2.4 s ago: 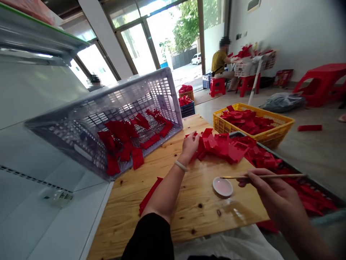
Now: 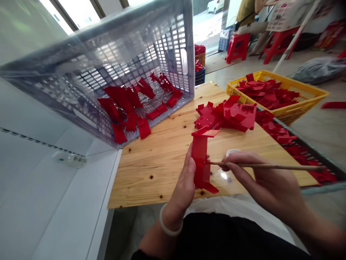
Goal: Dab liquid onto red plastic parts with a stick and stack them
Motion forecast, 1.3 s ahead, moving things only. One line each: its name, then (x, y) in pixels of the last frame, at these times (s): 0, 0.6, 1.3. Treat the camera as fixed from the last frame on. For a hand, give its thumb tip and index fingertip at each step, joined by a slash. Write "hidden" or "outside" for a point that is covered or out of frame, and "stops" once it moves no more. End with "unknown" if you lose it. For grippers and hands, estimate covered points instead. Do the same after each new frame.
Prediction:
thin wooden stick: (265, 166) (256, 148) (256, 144)
left hand: (190, 157)/(191, 143) (186, 151)/(199, 146) (188, 147)/(210, 151)
right hand: (229, 166)/(223, 162) (231, 151)/(227, 151) (238, 146)/(232, 147)

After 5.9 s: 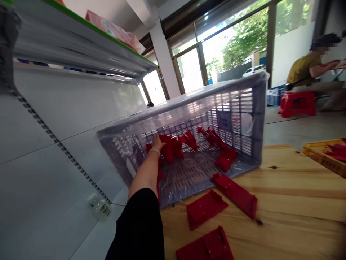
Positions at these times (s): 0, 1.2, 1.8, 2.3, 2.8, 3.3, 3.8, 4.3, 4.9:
red plastic plate with tabs: (235, 194) (235, 194) (235, 194) (235, 194) (283, 247) outside outside outside outside
red plastic plate with tabs: hidden (189, 170) (202, 183) (215, 192) (213, 214) stops

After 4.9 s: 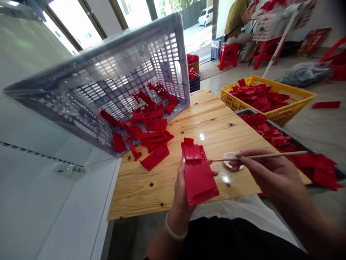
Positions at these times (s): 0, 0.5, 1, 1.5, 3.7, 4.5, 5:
thin wooden stick: (258, 156) (245, 160) (248, 164) (254, 174) (284, 161) (257, 158) (272, 152)
red plastic plate with tabs: (198, 173) (202, 177) (202, 177) (202, 176) (212, 122) stops
red plastic plate with tabs: (155, 157) (155, 157) (155, 157) (155, 157) (158, 152) (180, 160) (192, 168)
left hand: (182, 159)/(205, 163) (184, 162)/(208, 170) (185, 161)/(206, 166) (187, 161)/(194, 155) (160, 160)/(155, 154) (171, 152)/(185, 153) (179, 155)/(201, 160)
right hand: (241, 156)/(238, 153) (226, 161)/(224, 159) (227, 164)/(224, 162) (225, 171)/(220, 166) (264, 162)/(261, 158) (248, 160)/(246, 161) (252, 154)/(253, 154)

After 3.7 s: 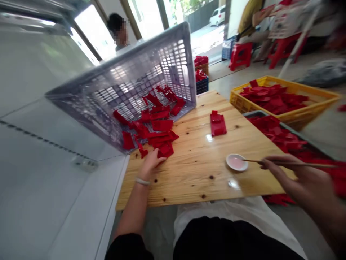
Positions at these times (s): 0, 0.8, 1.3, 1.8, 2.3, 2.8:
thin wooden stick: (288, 164) (260, 160) (274, 155) (270, 157) (256, 159) (238, 165)
red plastic plate with tabs: (164, 151) (183, 158) (194, 165) (192, 161) (197, 177) (200, 180)
left hand: (165, 158)/(161, 153) (175, 151)/(189, 153) (182, 154)/(203, 159) (194, 163)/(182, 148) (191, 163)/(208, 171) (185, 158)/(213, 168)
right hand: (267, 165)/(265, 161) (251, 162)/(249, 164) (253, 155)/(256, 156) (247, 156)/(245, 152) (231, 158)/(229, 156) (218, 166)/(215, 165)

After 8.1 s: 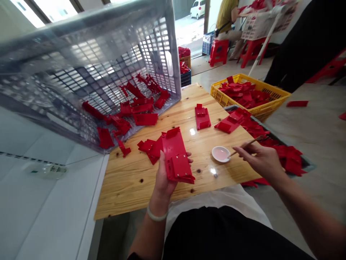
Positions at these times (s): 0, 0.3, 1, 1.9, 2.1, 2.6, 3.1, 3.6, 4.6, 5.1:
thin wooden stick: (247, 145) (266, 142) (253, 179) (237, 153) (237, 155) (237, 152) (256, 142) (269, 145) (249, 147) (254, 148)
red plastic plate with tabs: (176, 156) (182, 158) (188, 163) (187, 165) (188, 166) (188, 166) (193, 144) (208, 113) (205, 115) (205, 115)
left hand: (163, 149)/(183, 151) (166, 150)/(189, 152) (180, 160)/(184, 148) (171, 154)/(198, 160) (171, 154)/(199, 160) (173, 152)/(200, 159) (185, 135)/(196, 138) (200, 112)/(201, 109) (151, 150)/(151, 144) (157, 155)/(162, 161)
right hand: (234, 148)/(237, 151) (243, 145)/(241, 146) (218, 175)/(208, 171) (220, 155)/(213, 155) (219, 158)/(213, 158) (219, 155)/(214, 155) (242, 143)/(236, 142) (252, 145)/(247, 147) (237, 152)/(238, 152) (238, 149)/(238, 150)

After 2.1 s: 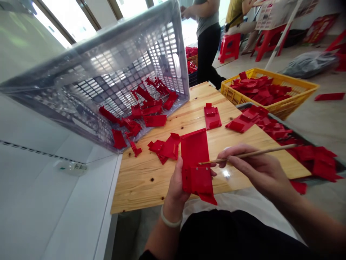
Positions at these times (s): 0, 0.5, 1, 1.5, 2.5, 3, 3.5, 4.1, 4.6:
thin wooden stick: (248, 155) (248, 151) (271, 141) (288, 145) (265, 147) (271, 148) (260, 153) (265, 155) (277, 146)
red plastic plate with tabs: (197, 165) (197, 165) (202, 144) (217, 112) (215, 114) stops
red plastic plate with tabs: (171, 147) (171, 147) (171, 147) (171, 147) (171, 148) (172, 149) (168, 142) (167, 144) (184, 152)
left hand: (180, 154)/(208, 160) (181, 152)/(209, 159) (194, 135)/(205, 138) (209, 111)/(211, 108) (160, 150)/(160, 144) (166, 155)/(171, 160) (170, 150)/(174, 147) (170, 143)/(173, 142) (184, 157)/(179, 148)
right hand: (229, 158)/(223, 157) (229, 155)/(223, 155) (255, 142)/(248, 142) (267, 145)/(262, 147) (250, 152)/(252, 152) (252, 149)/(252, 151) (247, 155)/(246, 157) (251, 156)/(250, 157) (258, 147)/(253, 144)

